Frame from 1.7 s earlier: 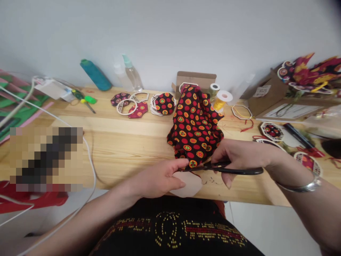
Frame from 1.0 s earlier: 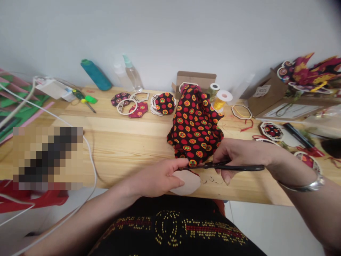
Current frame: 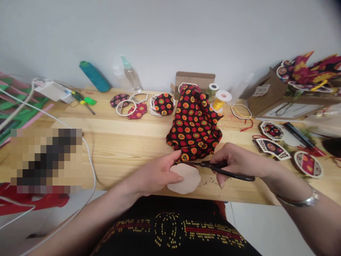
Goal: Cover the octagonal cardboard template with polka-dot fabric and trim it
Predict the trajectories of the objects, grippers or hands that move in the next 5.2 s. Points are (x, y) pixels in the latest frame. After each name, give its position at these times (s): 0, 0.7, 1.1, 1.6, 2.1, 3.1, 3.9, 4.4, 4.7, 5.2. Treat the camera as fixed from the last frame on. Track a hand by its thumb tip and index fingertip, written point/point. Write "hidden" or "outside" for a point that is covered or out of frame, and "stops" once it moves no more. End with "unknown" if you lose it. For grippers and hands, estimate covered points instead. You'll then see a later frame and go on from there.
black-handled scissors: (216, 169) (221, 167) (229, 139) (229, 139) (228, 142) (232, 141) stops
octagonal cardboard template: (184, 178) (183, 179) (181, 167) (177, 151) (175, 150) (190, 175) (190, 178) (189, 177) (188, 173) (188, 172)
left hand: (185, 179)/(192, 154) (184, 179)/(189, 153) (183, 166)/(180, 146) (180, 149)/(181, 137) (176, 149)/(177, 134) (189, 172)/(194, 144) (189, 175)/(191, 142) (189, 174)/(186, 142) (190, 170)/(187, 156) (187, 168)/(193, 172)
right hand: (213, 181)/(224, 182) (224, 186)/(229, 178) (222, 143)/(236, 147) (230, 147)/(233, 149) (231, 143)/(239, 149) (188, 170)/(188, 168) (186, 171)/(191, 172) (188, 165)/(191, 168) (190, 162)/(194, 162) (190, 161)/(194, 160)

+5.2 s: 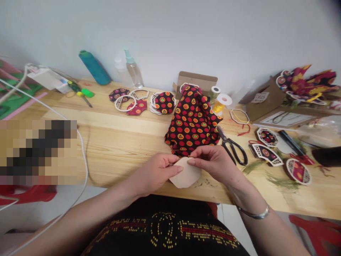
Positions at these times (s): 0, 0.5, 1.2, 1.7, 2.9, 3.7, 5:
black-handled scissors: (229, 144) (229, 144) (229, 144) (229, 144) (256, 145) (229, 172) (224, 176)
large polka-dot fabric: (193, 123) (191, 124) (194, 121) (201, 121) (193, 123) stops
octagonal cardboard template: (185, 173) (184, 172) (184, 169) (184, 167) (180, 165) (182, 174) (181, 179)
left hand: (185, 168)/(190, 172) (183, 169)/(185, 174) (184, 173)/(190, 163) (186, 170)/(190, 157) (180, 167)/(184, 146) (180, 175)/(188, 153) (180, 181)/(189, 160)
right hand: (188, 161)/(192, 161) (188, 162)/(191, 162) (187, 158)/(189, 159) (186, 154)/(189, 157) (251, 155)/(254, 147) (222, 182)/(220, 179) (221, 191)/(222, 188)

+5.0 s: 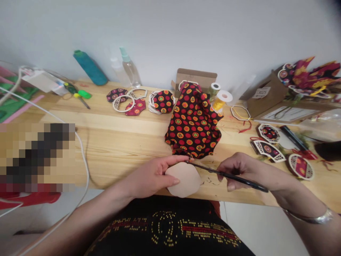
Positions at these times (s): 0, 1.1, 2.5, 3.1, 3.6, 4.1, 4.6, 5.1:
black-handled scissors: (226, 175) (227, 177) (240, 150) (240, 150) (240, 150) (231, 146) (235, 125) (239, 127)
large polka-dot fabric: (193, 123) (194, 122) (190, 125) (248, 99) (326, 64) (329, 66) stops
octagonal cardboard template: (183, 179) (186, 181) (182, 181) (182, 181) (180, 158) (181, 137) (174, 131) (173, 131)
left hand: (182, 181)/(191, 159) (185, 184)/(196, 160) (180, 185)/(189, 171) (182, 183)/(190, 168) (184, 160)/(185, 146) (185, 139)/(183, 127) (176, 132)/(175, 121) (175, 132)/(175, 121)
right hand: (223, 190)/(225, 187) (230, 195)/(222, 187) (190, 155)/(198, 120) (282, 92)/(269, 79) (322, 64)/(328, 61) (232, 152)/(230, 144) (239, 131)/(237, 130) (203, 155)/(198, 158)

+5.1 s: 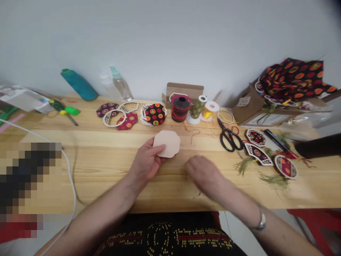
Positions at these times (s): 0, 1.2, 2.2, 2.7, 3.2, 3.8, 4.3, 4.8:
octagonal cardboard template: (166, 144) (185, 159) (192, 150) (199, 142) (192, 149) (189, 156) (187, 133) (182, 160)
octagonal polka-dot fabric piece: hidden hidden (176, 152) (175, 148) (160, 139) (161, 143) (159, 143) (162, 147)
left hand: (168, 145)/(168, 134) (175, 146)/(181, 149) (173, 146)/(175, 148) (166, 144)/(171, 142) (150, 136)/(158, 131) (150, 135)/(160, 129) (149, 135)/(158, 130) (153, 136)/(161, 133)
right hand: (198, 165)/(193, 169) (188, 149)/(184, 149) (195, 140)/(193, 141) (202, 133)/(201, 138) (196, 141)/(192, 142) (194, 144)/(190, 145) (203, 140)/(196, 139) (187, 149)/(183, 149)

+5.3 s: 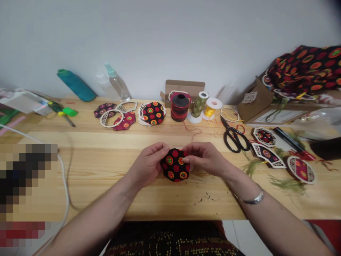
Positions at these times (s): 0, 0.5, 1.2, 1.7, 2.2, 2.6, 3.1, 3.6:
octagonal cardboard template: (176, 167) (183, 166) (180, 163) stops
octagonal polka-dot fabric piece: (175, 165) (181, 160) (183, 160) (183, 161) (185, 160) (184, 160) (183, 161) (180, 161)
left hand: (173, 147)/(170, 152) (171, 148)/(165, 146) (168, 146)/(164, 144) (165, 150)/(163, 143) (166, 150)/(164, 144) (167, 150)/(169, 141) (174, 156)/(176, 150) (175, 156)/(175, 158)
right hand: (183, 158)/(180, 154) (189, 153)/(187, 156) (193, 153)/(191, 156) (191, 151)/(192, 150) (192, 150)/(191, 153) (191, 149)/(191, 153) (189, 155)/(188, 157) (196, 145)/(194, 147)

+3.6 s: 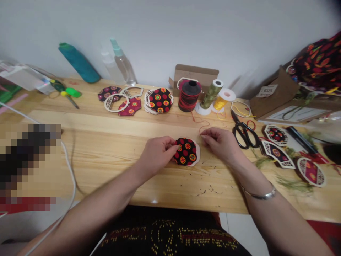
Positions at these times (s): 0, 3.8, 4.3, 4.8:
octagonal polka-dot fabric piece: (184, 151) (151, 138) stops
translucent glue bottle: (244, 83) (244, 83) (250, 80) (251, 109)
left hand: (180, 146)/(180, 149) (180, 161)/(182, 134) (183, 161)/(184, 132) (187, 163)/(184, 132)
right hand: (203, 137)/(200, 139) (237, 82)/(241, 80) (241, 81)/(243, 79) (258, 120)/(246, 100)

